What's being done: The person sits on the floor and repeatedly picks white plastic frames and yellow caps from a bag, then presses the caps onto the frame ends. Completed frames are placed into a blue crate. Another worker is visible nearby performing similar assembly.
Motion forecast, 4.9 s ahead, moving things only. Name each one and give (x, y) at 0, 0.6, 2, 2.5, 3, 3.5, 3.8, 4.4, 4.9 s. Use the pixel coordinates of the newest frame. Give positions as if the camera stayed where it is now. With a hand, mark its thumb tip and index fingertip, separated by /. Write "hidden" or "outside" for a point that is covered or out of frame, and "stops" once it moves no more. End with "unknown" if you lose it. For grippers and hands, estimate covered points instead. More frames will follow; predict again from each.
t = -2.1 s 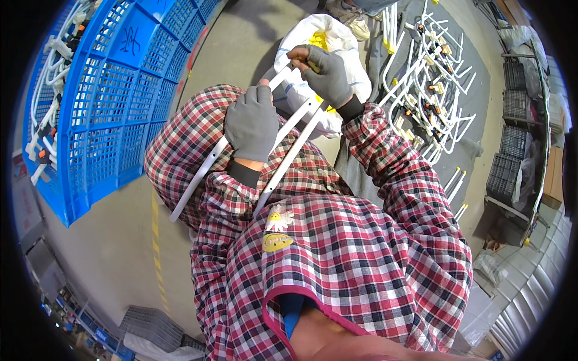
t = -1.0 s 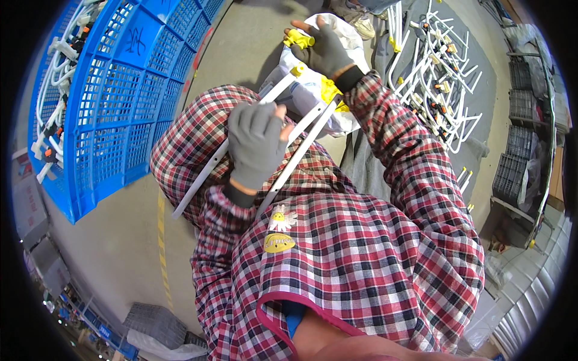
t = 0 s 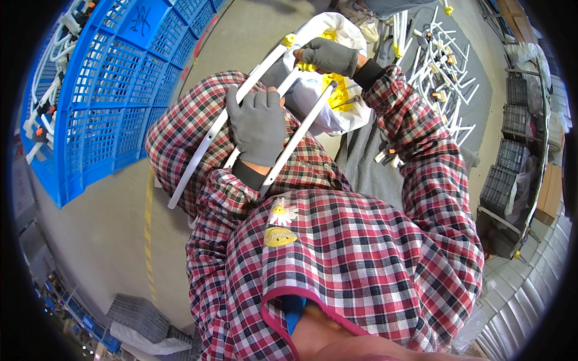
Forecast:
white three-tube frame: (253, 126) (262, 127) (259, 127) (266, 123) (253, 125) (241, 128) (240, 127) (244, 134) (243, 135)
black screwdriver: hidden hidden hidden hidden hidden (400, 69) (362, 52) (350, 77) (354, 80)
yellow plastic cap: (288, 40) (299, 49) (294, 48) (291, 47) (299, 47) (292, 57) (294, 54) stops
yellow plastic cap: (304, 66) (311, 78) (303, 82) (300, 83) (301, 76) (289, 72) (291, 69) (294, 73) (295, 75)
yellow plastic cap: hidden hidden (334, 84) (332, 90) (332, 83) (310, 73) (311, 71) (311, 75) (316, 78)
left hand: (279, 101)/(272, 92) (292, 102)/(283, 104) (310, 127)/(298, 126) (308, 132)/(306, 118) (297, 142)/(293, 116) (284, 120)/(275, 111) (288, 116)/(279, 110) (285, 123)/(278, 111) (292, 121)/(283, 112)
right hand: (291, 54)/(297, 66) (283, 71)/(276, 77) (303, 69)/(296, 87) (317, 68)/(311, 75) (347, 100)/(347, 95) (417, 57)/(402, 60) (410, 28)/(385, 51) (384, 63)/(362, 80) (384, 68)/(370, 91)

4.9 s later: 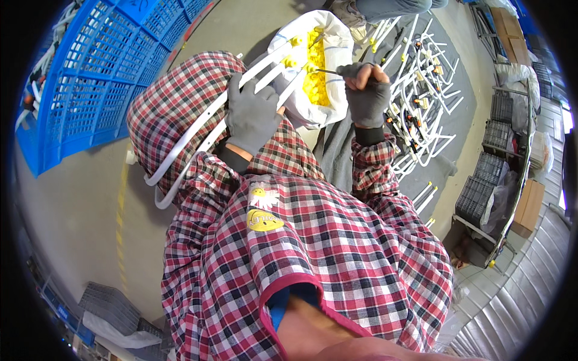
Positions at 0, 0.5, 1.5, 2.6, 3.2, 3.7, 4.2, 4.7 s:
white three-tube frame: (228, 116) (228, 110) (232, 123) (237, 127) (234, 119) (239, 124) (239, 121) (251, 121)
black screwdriver: (349, 73) (385, 95) (343, 81) (338, 95) (367, 59) (365, 57) (335, 37) (328, 38)
yellow plastic cap: (295, 42) (295, 45) (300, 43) (312, 54) (302, 47) (303, 50) (304, 46) (288, 38)
yellow plastic cap: (289, 62) (287, 63) (295, 66) (308, 76) (296, 64) (297, 69) (299, 71) (294, 72)
yellow plastic cap: (310, 68) (310, 70) (313, 76) (318, 77) (317, 73) (319, 76) (320, 76) (314, 69)
left hand: (279, 107)/(272, 97) (282, 101)/(281, 77) (275, 90)/(271, 77) (281, 97)/(283, 83) (271, 73)/(267, 55) (277, 72)/(271, 62) (274, 71)/(268, 67) (269, 72)/(261, 66)
right hand: (380, 66)/(363, 87) (448, 118)/(416, 130) (385, 80)/(353, 101) (372, 98)/(353, 120) (420, 64)/(395, 81) (419, 56)/(395, 74) (379, 23)/(352, 49) (373, 40)/(342, 52)

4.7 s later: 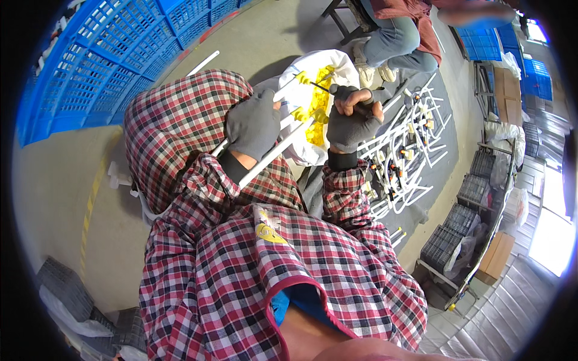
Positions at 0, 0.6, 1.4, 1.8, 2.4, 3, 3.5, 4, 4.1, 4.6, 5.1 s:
white three-tube frame: (242, 144) (231, 148) (213, 156) (216, 155) (113, 127) hidden (43, 178) hidden hidden hidden hidden
white three-tube frame: hidden hidden hidden hidden hidden (135, 229) (207, 244) (197, 180) (199, 172) (216, 136) (206, 158)
black screwdriver: (341, 92) (352, 143) hidden hidden hidden hidden hidden hidden hidden hidden hidden
left hand: (275, 108)/(269, 99) (293, 135)/(285, 119) (150, 207)/(140, 200) (180, 210)/(176, 193) (94, 189)/(59, 159) unknown
right hand: (383, 105)/(350, 110) (386, 151)/(361, 161) (335, 128)/(338, 120) (240, 151)/(227, 134) (167, 124)/(130, 120) (102, 245)/(78, 215) (223, 233)/(205, 229) (233, 177)/(220, 163) (240, 163)/(226, 141) (267, 132)/(266, 111) (298, 140)/(298, 113)

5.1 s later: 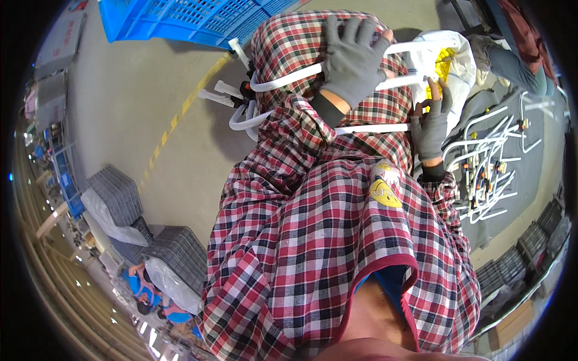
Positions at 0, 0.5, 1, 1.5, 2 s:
white three-tube frame: (330, 95) (374, 101) (374, 100) (371, 94) (368, 89)
handful of yellow caps: hidden hidden (418, 87) (436, 100) (445, 88)
left hand: (387, 70)/(387, 35) (401, 79)/(407, 52) (394, 73)/(400, 48) (390, 63)/(398, 43) (393, 59)/(400, 37)
right hand: (423, 107)/(431, 79) (441, 101)/(443, 94) (403, 86)/(409, 81) (443, 96)/(439, 89) (454, 86)/(442, 77)

